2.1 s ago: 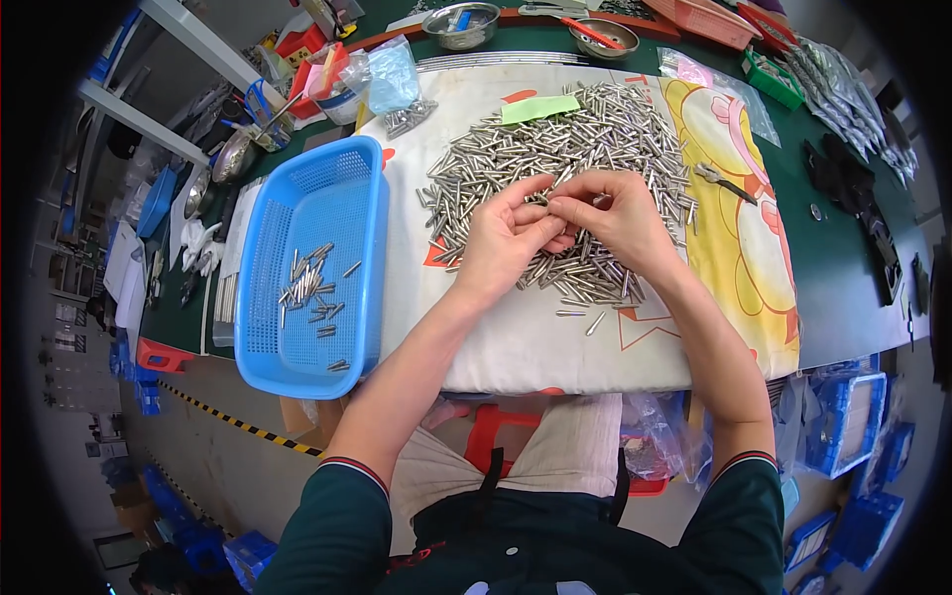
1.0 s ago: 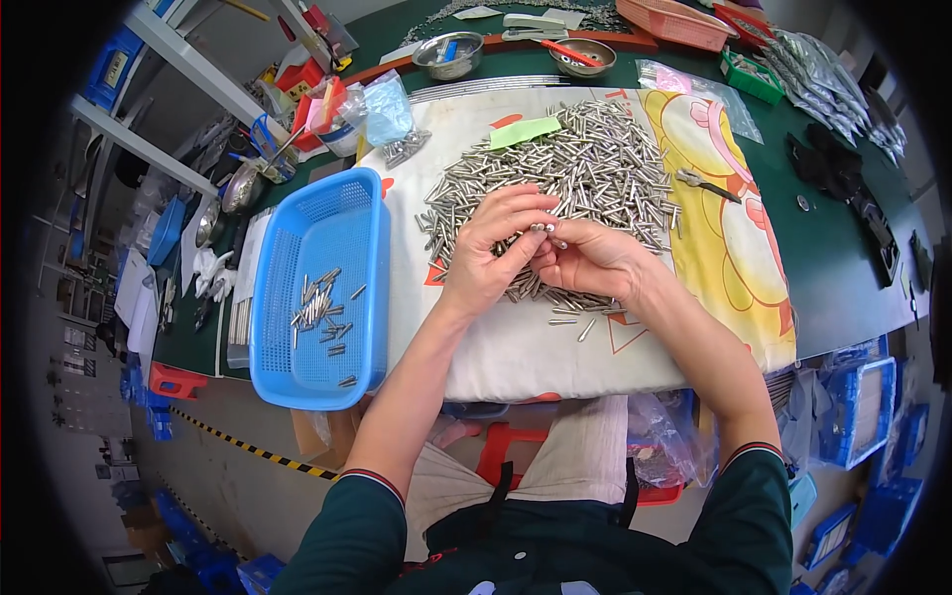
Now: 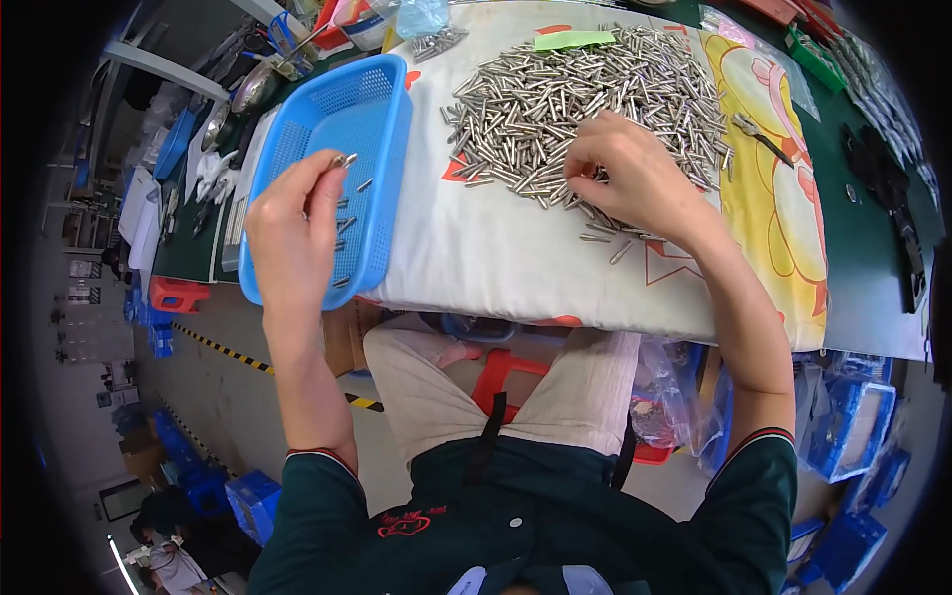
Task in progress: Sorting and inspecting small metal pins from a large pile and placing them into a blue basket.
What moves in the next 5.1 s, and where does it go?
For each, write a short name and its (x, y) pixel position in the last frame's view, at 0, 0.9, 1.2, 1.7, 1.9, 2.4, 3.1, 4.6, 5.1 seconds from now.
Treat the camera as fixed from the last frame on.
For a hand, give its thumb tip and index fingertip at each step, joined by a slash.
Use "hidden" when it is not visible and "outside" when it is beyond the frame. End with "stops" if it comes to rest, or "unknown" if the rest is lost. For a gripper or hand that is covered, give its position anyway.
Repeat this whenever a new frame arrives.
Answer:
left hand: (331, 173)/(328, 159) (511, 214)/(508, 204) (477, 207)/(477, 190) (491, 206)/(497, 190) (493, 210)/(495, 198) (496, 220)/(499, 209) (543, 144)/(550, 136) (537, 148)/(548, 134) (549, 161)/(541, 119)
right hand: (577, 176)/(576, 175) (559, 201)/(558, 192) (527, 202)/(531, 195) (548, 219)/(539, 214) (552, 228)/(542, 224) (545, 248)/(542, 238) (563, 143)/(563, 133) (556, 143)/(557, 133) (554, 148)/(550, 131)

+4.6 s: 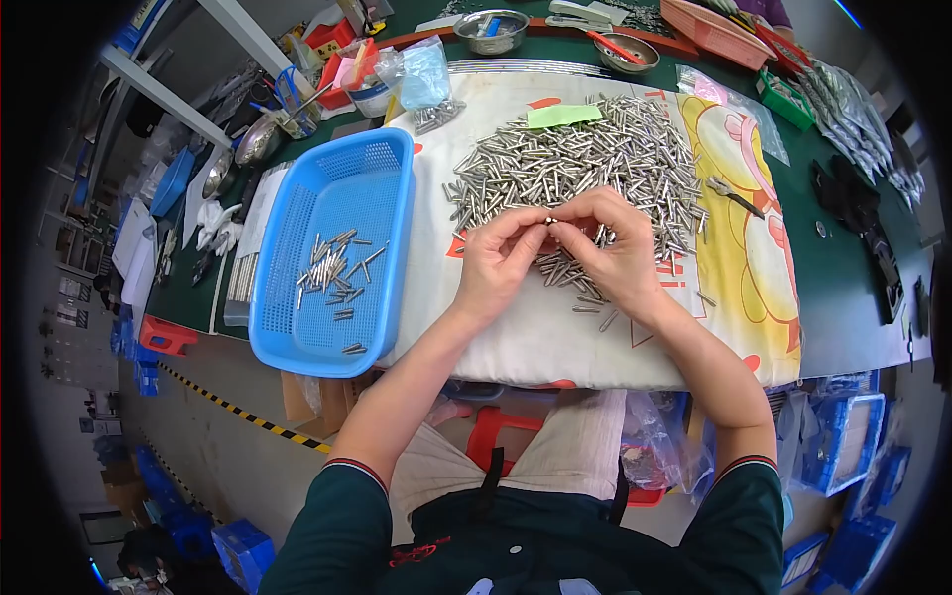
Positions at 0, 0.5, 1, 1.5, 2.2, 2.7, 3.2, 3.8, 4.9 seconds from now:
small bunch of metal pins: (549, 222) (548, 221) (546, 226) (549, 236) (545, 240) (572, 237) (577, 253) (531, 213) (544, 225)
left hand: (538, 231)/(547, 217) (548, 242)/(540, 202) (546, 242)/(542, 203) (547, 248)/(543, 208) (552, 259)/(546, 207) (551, 255)/(551, 201) (571, 265)/(598, 241) (530, 222)/(538, 201) (544, 232)/(558, 235)

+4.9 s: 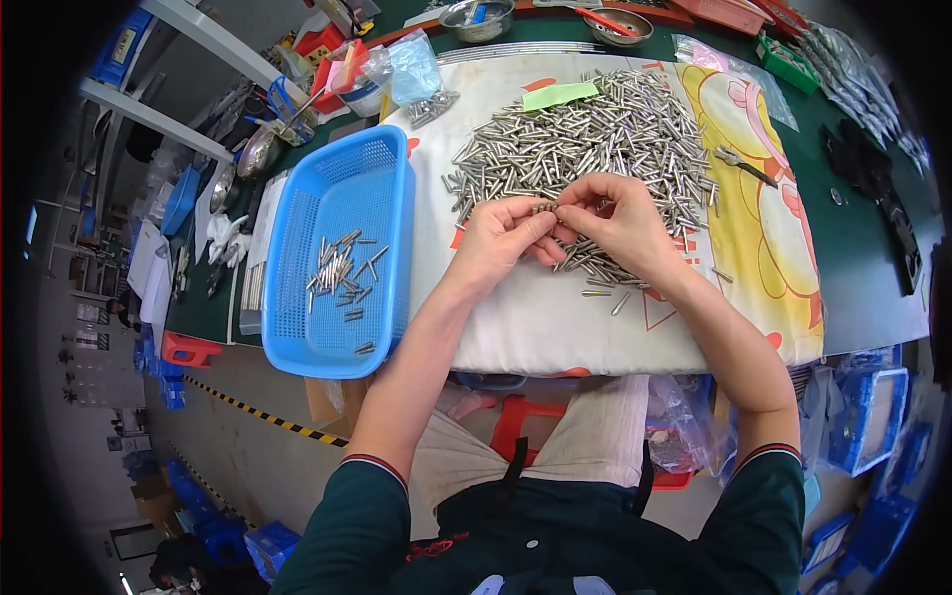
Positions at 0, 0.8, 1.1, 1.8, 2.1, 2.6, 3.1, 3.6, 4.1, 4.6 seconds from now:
small bunch of metal pins: (546, 208) (543, 207) (545, 209) (533, 218) (521, 250) (324, 275) hidden hidden hidden hidden
left hand: (547, 215)/(562, 218) (544, 215)/(560, 221) (544, 215)/(560, 220) (546, 220)/(561, 220) (521, 262)/(532, 251) (328, 278)/(315, 266) (479, 250)/(475, 238) (479, 267)/(476, 257) (480, 278)/(479, 276) (524, 221)/(518, 211)
right hand: (559, 213)/(557, 209) (560, 214)/(558, 205) (564, 214)/(562, 205) (558, 229)/(556, 220) (581, 187)/(585, 187) (575, 185)/(578, 185) (507, 247)/(516, 235) (535, 262)/(536, 261) (539, 287)/(542, 279) (566, 212)/(565, 204)

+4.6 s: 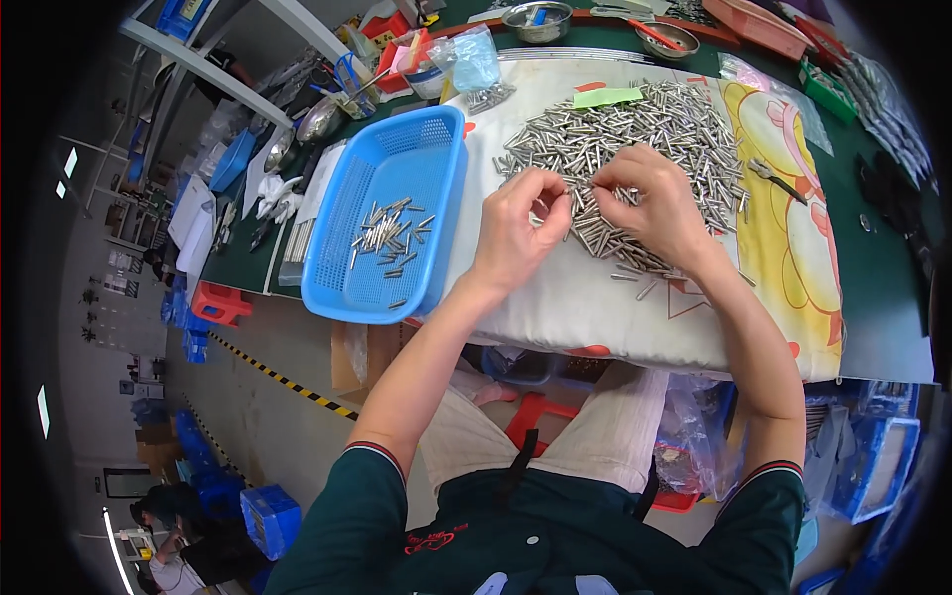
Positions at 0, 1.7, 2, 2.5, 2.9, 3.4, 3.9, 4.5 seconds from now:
small bunch of metal pins: hidden (607, 170) (605, 178) (603, 176) (606, 175) (609, 173) (611, 191) (622, 200)
left hand: (561, 202)/(557, 193) (593, 169)/(603, 169) (596, 176)/(605, 173) (596, 176)/(606, 171) (598, 181)/(601, 169) (603, 187)/(604, 170) (606, 194)/(611, 169) (606, 193)/(615, 170)
right hand: (600, 198)/(600, 191) (607, 181)/(612, 185) (608, 175)/(613, 185) (606, 175)/(613, 186) (605, 177)/(611, 183) (607, 177)/(607, 172) (608, 184)/(609, 185) (611, 180)/(611, 188)

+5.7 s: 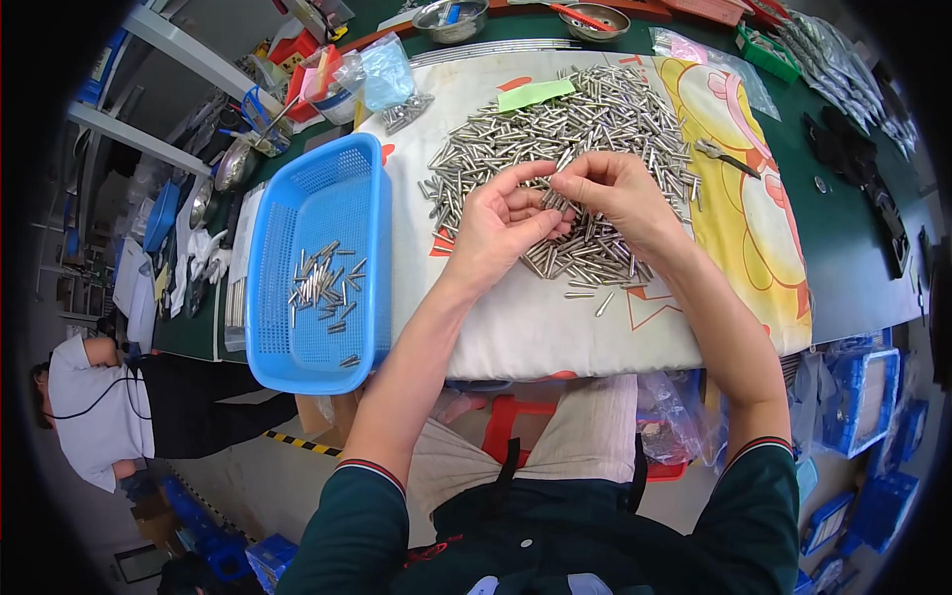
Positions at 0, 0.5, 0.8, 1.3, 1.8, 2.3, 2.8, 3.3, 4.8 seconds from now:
small bunch of metal pins: (556, 198) (563, 215) (556, 222) (556, 210) (500, 143) hidden hidden hidden hidden
left hand: (554, 213)/(548, 168) (557, 234)/(568, 180) (552, 237)/(573, 210) (554, 227)/(571, 206) (477, 169)/(482, 148) (469, 159)/(465, 141) (453, 272)/(455, 258) (445, 267)/(446, 255) (483, 264)/(486, 256)
right hand: (552, 181)/(552, 191) (554, 188)/(560, 202) (547, 201)/(545, 211) (546, 203)/(546, 206) (485, 151)/(489, 164) (340, 202)/(349, 183) (503, 280)/(502, 267) (510, 263)/(503, 256) (599, 294)/(597, 289)

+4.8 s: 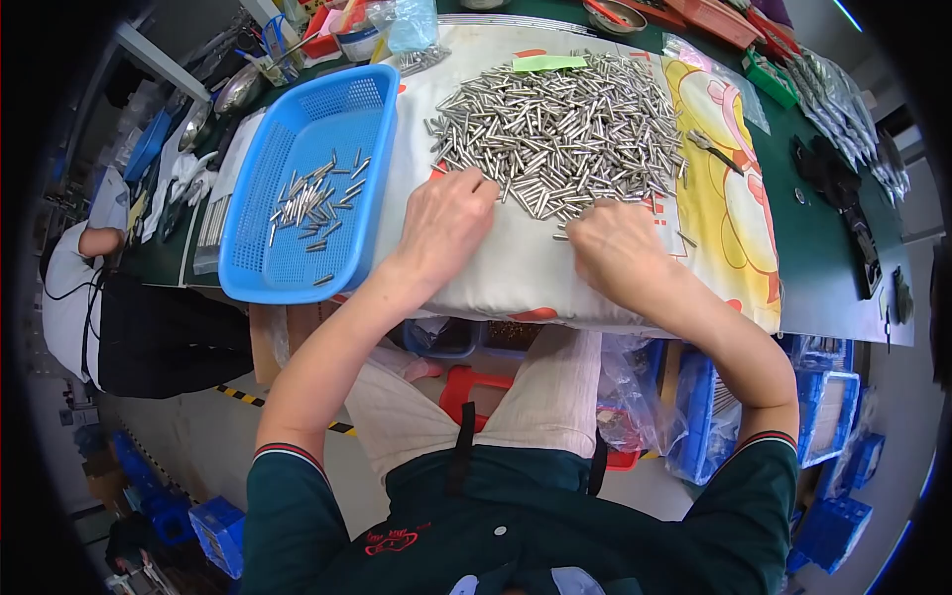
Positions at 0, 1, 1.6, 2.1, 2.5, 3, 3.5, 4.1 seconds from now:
small bunch of metal pins: hidden (551, 147) (546, 148) (546, 160) (552, 177) (562, 188) (555, 172) (553, 172)
left hand: (480, 202)/(484, 194) (539, 153)/(543, 146) (537, 156)/(542, 149) (546, 171)/(539, 148) (553, 181)/(549, 148) (550, 195)/(577, 169) (551, 181)/(565, 170) (544, 175)/(560, 168)
right hand: (587, 246)/(585, 241) (559, 156)/(564, 150) (556, 155)/(555, 143) (556, 161)/(552, 158) (553, 169)/(548, 171) (556, 174)/(547, 177) (547, 176)/(547, 177) (543, 176)/(543, 178)

